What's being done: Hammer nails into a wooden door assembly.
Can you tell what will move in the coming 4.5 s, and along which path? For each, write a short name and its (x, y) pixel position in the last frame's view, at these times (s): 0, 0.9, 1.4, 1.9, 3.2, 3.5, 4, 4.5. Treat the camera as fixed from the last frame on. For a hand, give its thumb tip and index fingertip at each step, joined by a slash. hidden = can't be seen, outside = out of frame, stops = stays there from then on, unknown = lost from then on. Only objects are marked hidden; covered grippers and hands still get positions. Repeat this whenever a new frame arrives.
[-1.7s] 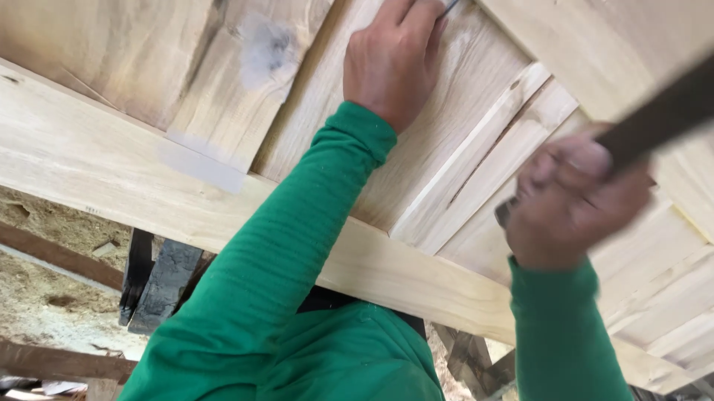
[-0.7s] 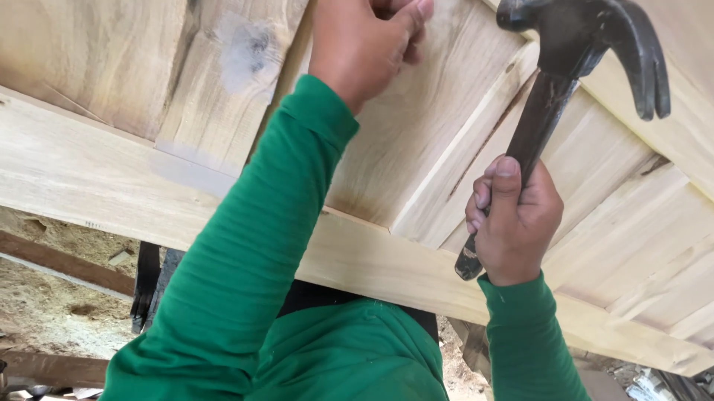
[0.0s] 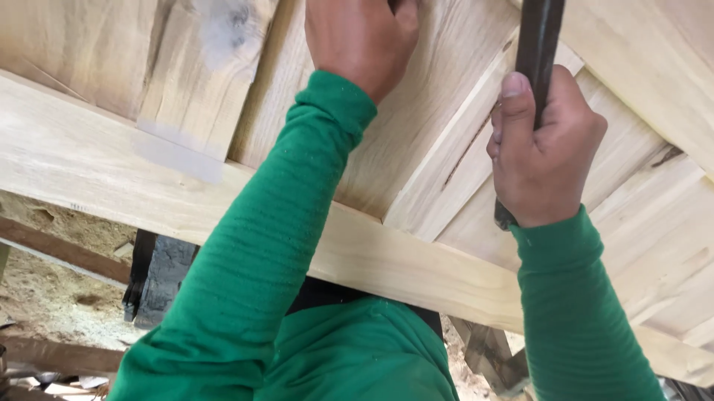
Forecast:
black claw hammer: (538, 50) (618, 107) (514, 62) (535, 74) (521, 315) (555, 335) outside (643, 378)
long steel nail: hidden hidden hidden hidden (473, 35) (468, 81) (526, 331) (548, 354)
right hand: (512, 72)/(505, 113) (571, 121)/(548, 140) (489, 82)/(492, 113) (508, 105)/(510, 114) (479, 321)/(477, 322) (499, 335)/(501, 321) (519, 392)/(536, 387) (592, 364)/(607, 356)

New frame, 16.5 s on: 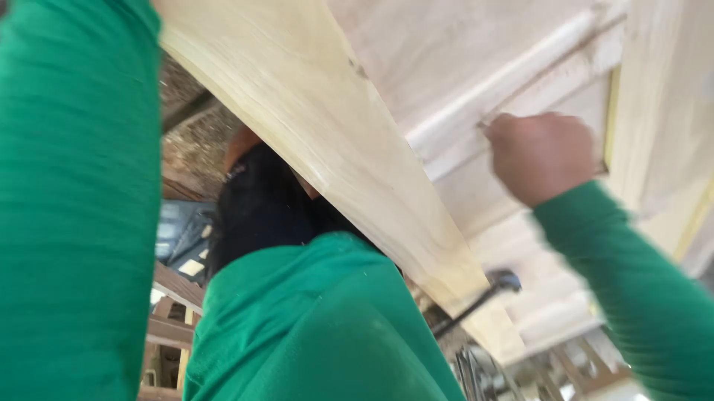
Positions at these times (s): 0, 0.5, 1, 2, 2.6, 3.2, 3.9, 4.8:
long steel nail: (482, 125) (486, 132) (514, 125) hidden (611, 55) (541, 95) (425, 248) (407, 329)
right hand: (497, 130)/(496, 134) (489, 133)/(495, 139) (523, 129)/(528, 130) (583, 80)/(579, 82) (598, 63)/(591, 67) (531, 124)/(529, 132) (422, 265)/(425, 255) (473, 344)/(496, 347)

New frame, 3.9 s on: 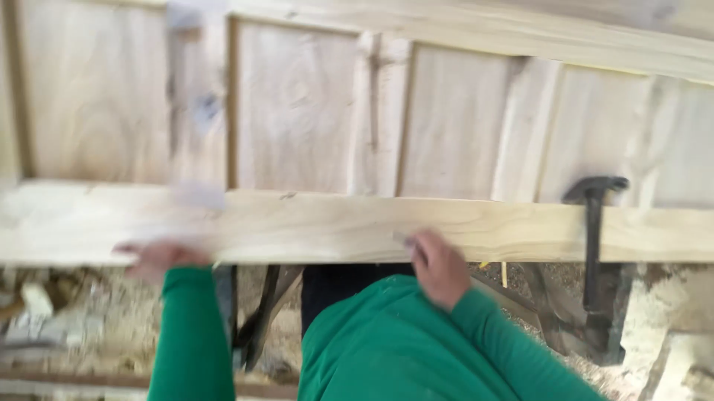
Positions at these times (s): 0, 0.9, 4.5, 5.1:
black claw hammer: (592, 239) (594, 228) (512, 285) (604, 177)
long steel nail: (404, 239) (485, 303) (599, 12) (598, 17)
left hand: (117, 238)/(135, 254) (503, 307)/(469, 304) (590, 18)/(589, 16) (587, 23)/(587, 21)
right hand: (411, 251)/(410, 244) (595, 270)/(625, 254) (527, 298)/(530, 294) (618, 163)/(612, 162)

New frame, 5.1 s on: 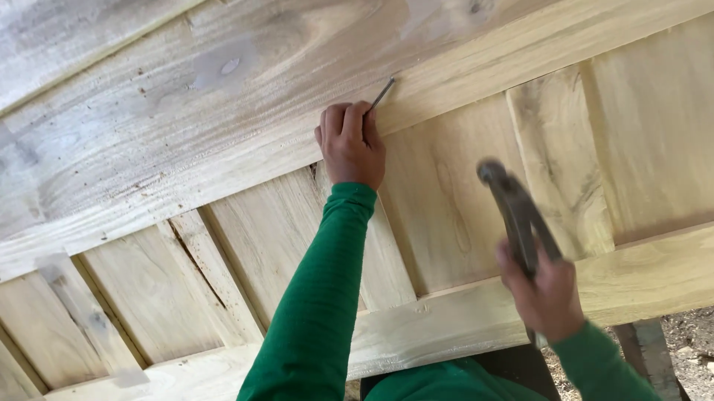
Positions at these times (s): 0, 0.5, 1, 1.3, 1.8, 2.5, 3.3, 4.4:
black claw hammer: (524, 245) (443, 105) (446, 116) (444, 120) (470, 143) (455, 135) (439, 129) (458, 136)
left hand: (371, 109)/(368, 108) (371, 107)/(370, 106) (371, 111)/(370, 110) (371, 111)/(370, 110) (373, 110)/(372, 109) (373, 108)/(372, 109) (368, 121)/(370, 122) (371, 105)/(367, 103)
right hand: (500, 256)/(500, 249) (439, 128)/(450, 128) (439, 131)/(451, 132) (440, 135)/(453, 134) (453, 165)/(461, 141) (447, 164)/(462, 179) (447, 164)/(458, 182) (465, 160)/(465, 190)

